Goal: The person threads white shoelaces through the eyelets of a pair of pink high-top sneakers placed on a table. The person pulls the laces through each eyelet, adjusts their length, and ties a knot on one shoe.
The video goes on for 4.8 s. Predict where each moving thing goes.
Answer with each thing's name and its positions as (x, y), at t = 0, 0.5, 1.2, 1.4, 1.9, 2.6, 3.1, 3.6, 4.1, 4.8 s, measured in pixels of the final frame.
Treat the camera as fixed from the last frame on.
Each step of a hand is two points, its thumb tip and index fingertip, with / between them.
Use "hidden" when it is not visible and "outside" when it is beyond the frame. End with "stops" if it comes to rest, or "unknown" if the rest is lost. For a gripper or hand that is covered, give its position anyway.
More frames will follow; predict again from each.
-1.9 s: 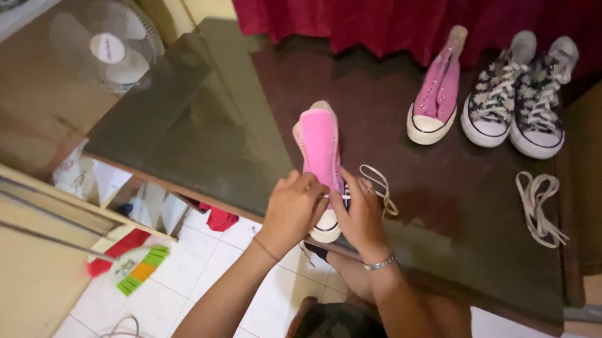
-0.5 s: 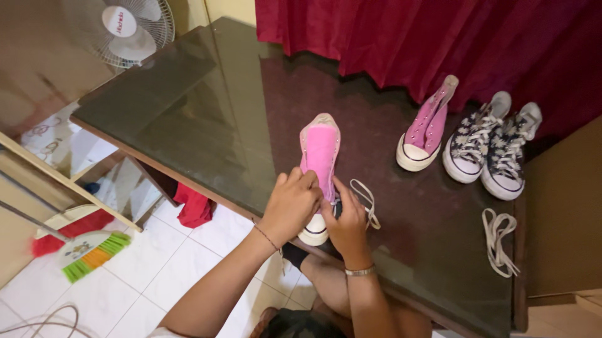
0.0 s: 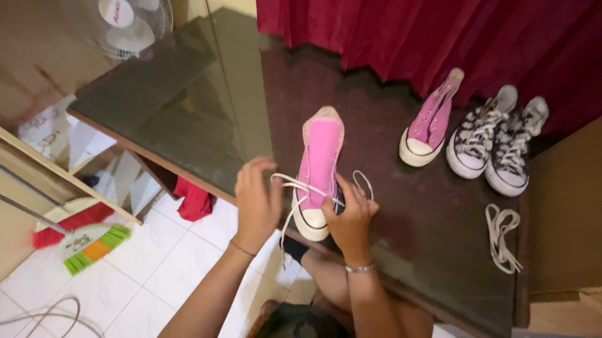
pink high-top sneaker: (319, 174) (324, 174) (326, 166) (326, 167) (323, 174) (318, 174) (316, 191) (321, 164) (327, 169) (323, 171)
white shoelace: (303, 188) (315, 188) (325, 192) (327, 189) (285, 193) (278, 237) (288, 238) (302, 202) (355, 193) (378, 210)
left hand: (276, 178)/(271, 166) (301, 183)/(307, 173) (327, 195)/(337, 169) (320, 190)/(324, 178) (264, 182)/(261, 163) (266, 263)/(273, 259) (243, 285)/(247, 279) (311, 174)/(317, 153) (322, 186)/(322, 159) (316, 188)/(315, 160)
right hand: (328, 198)/(336, 175) (330, 200)/(340, 176) (333, 201)/(344, 176) (332, 200)/(343, 173) (330, 200)/(342, 175) (326, 197)/(336, 175) (324, 215)/(327, 208) (306, 200)/(313, 191) (387, 183)/(381, 186) (411, 196)/(403, 192)

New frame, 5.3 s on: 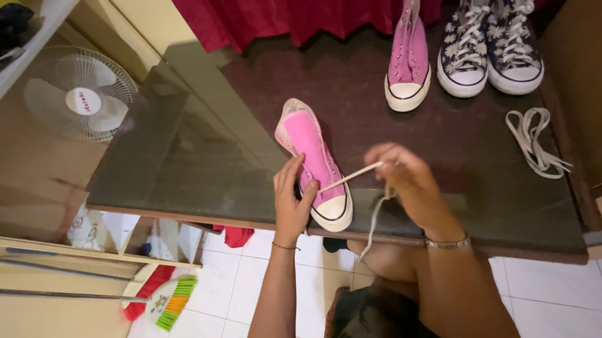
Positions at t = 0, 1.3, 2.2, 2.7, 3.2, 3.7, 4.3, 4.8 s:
pink high-top sneaker: (315, 165) (345, 207) stops
white shoelace: (374, 174) (364, 198) (364, 211) (343, 239) (320, 166) (453, 188) (460, 140) (483, 167)
left hand: (316, 182)/(303, 157) (346, 218)/(338, 188) (335, 227)/(332, 199) (309, 191)/(344, 197) (195, 91)/(223, 70) (360, 76)/(370, 74) outside outside
right hand: (378, 167)/(372, 171) (403, 179)/(388, 192) (401, 185)/(393, 194) (345, 242)/(332, 236) (396, 233)/(385, 244) (567, 326)/(551, 317) (549, 262)/(540, 265) (548, 288)/(552, 285)

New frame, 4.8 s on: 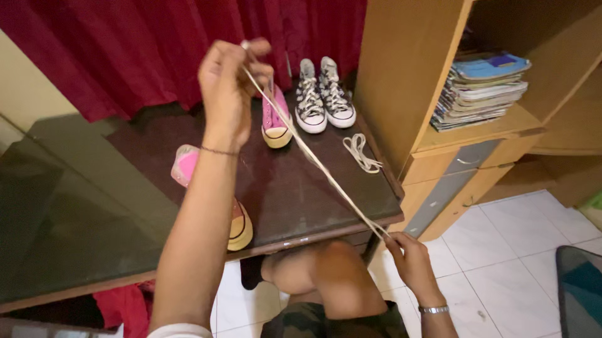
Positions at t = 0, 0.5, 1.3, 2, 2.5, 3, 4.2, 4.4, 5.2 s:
white shoelace: (315, 160) (356, 178) (298, 127) (304, 124) (312, 124) (315, 148) (366, 116) (363, 135) (344, 141)
left hand: (239, 46)/(246, 58) (370, 92)/(374, 102) (210, 76)/(221, 84) (228, 60)/(232, 77) (248, 55)/(246, 75) (245, 102)/(233, 96) (360, 65)/(359, 67) (374, 74)/(369, 74) (307, 106)/(299, 107)
right hand: (387, 239)/(390, 238) (371, 172)/(365, 142) (374, 163)/(373, 174) (387, 173)/(385, 184) (398, 175)/(393, 184) (399, 167)/(394, 178) (386, 120)/(371, 122) (354, 149)/(351, 129) (384, 171)/(376, 177)

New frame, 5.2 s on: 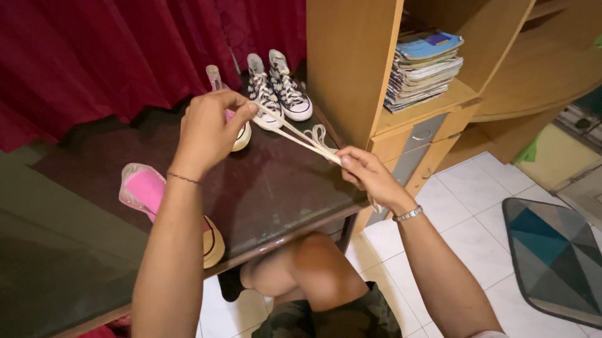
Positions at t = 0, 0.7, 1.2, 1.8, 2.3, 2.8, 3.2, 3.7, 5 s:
white shoelace: (299, 135) (297, 159) (303, 176) (317, 147) (335, 153) (335, 171) (322, 172) (325, 182) (315, 137)
left hand: (255, 104)/(247, 107) (247, 148)/(235, 146) (280, 174)/(279, 140) (315, 155)/(316, 156) (342, 135)/(348, 133) (324, 141)/(323, 142) (310, 158)/(302, 142) (327, 178)/(326, 174) (282, 165)/(281, 154)
right hand: (343, 159)/(336, 166) (349, 164)/(349, 173) (320, 158)/(325, 163) (327, 137)/(329, 141) (346, 147)/(332, 131) (339, 162)/(328, 177) (335, 180)/(339, 193) (329, 170)/(333, 176) (309, 142)/(321, 121)

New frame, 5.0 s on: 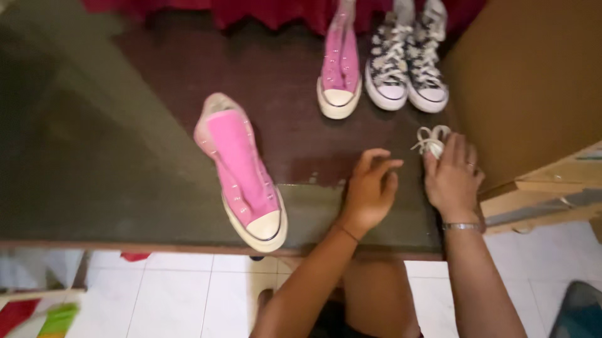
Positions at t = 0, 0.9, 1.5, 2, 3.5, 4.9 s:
pink high-top sneaker: (242, 173) (244, 155) (246, 124) (246, 125) (245, 132) (245, 132)
pink high-top sneaker: (340, 64) (340, 64) (339, 67) (340, 147) (336, 193) (339, 185)
left hand: (392, 177)/(398, 164) (281, 215)/(261, 180) (269, 183)/(251, 146) (269, 185)/(252, 151) (353, 135)/(348, 121) (313, 168)/(307, 143)
right hand: (427, 154)/(453, 135) (336, 127)/(358, 96) (320, 119)/(340, 97) (322, 212)/(343, 192) (365, 212)/(373, 191) (437, 174)/(442, 169)

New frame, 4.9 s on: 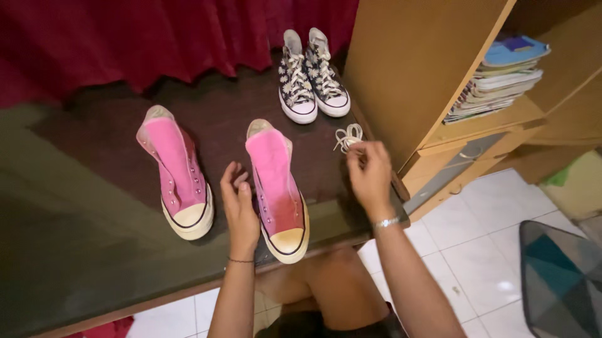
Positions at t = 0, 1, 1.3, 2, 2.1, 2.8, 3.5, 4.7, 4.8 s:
white shoelace: (353, 143) (339, 160) (340, 159) (349, 163) (348, 171) (314, 242) (228, 273) (270, 272) (270, 273)
left hand: (245, 184)/(235, 165) (250, 185)/(245, 169) (248, 189)/(243, 176) (349, 196)/(355, 175) (353, 208)/(356, 185) (221, 257)/(226, 250) (196, 309)/(195, 297) (329, 331)/(329, 298) (328, 332)/(325, 296)
right hand: (350, 155)/(353, 150) (319, 170)/(321, 168) (329, 179)/(329, 172) (346, 186)/(348, 180) (359, 195)/(360, 189) (404, 237)/(406, 225) (247, 272)/(241, 268) (306, 218)/(303, 216) (302, 222)/(300, 217)

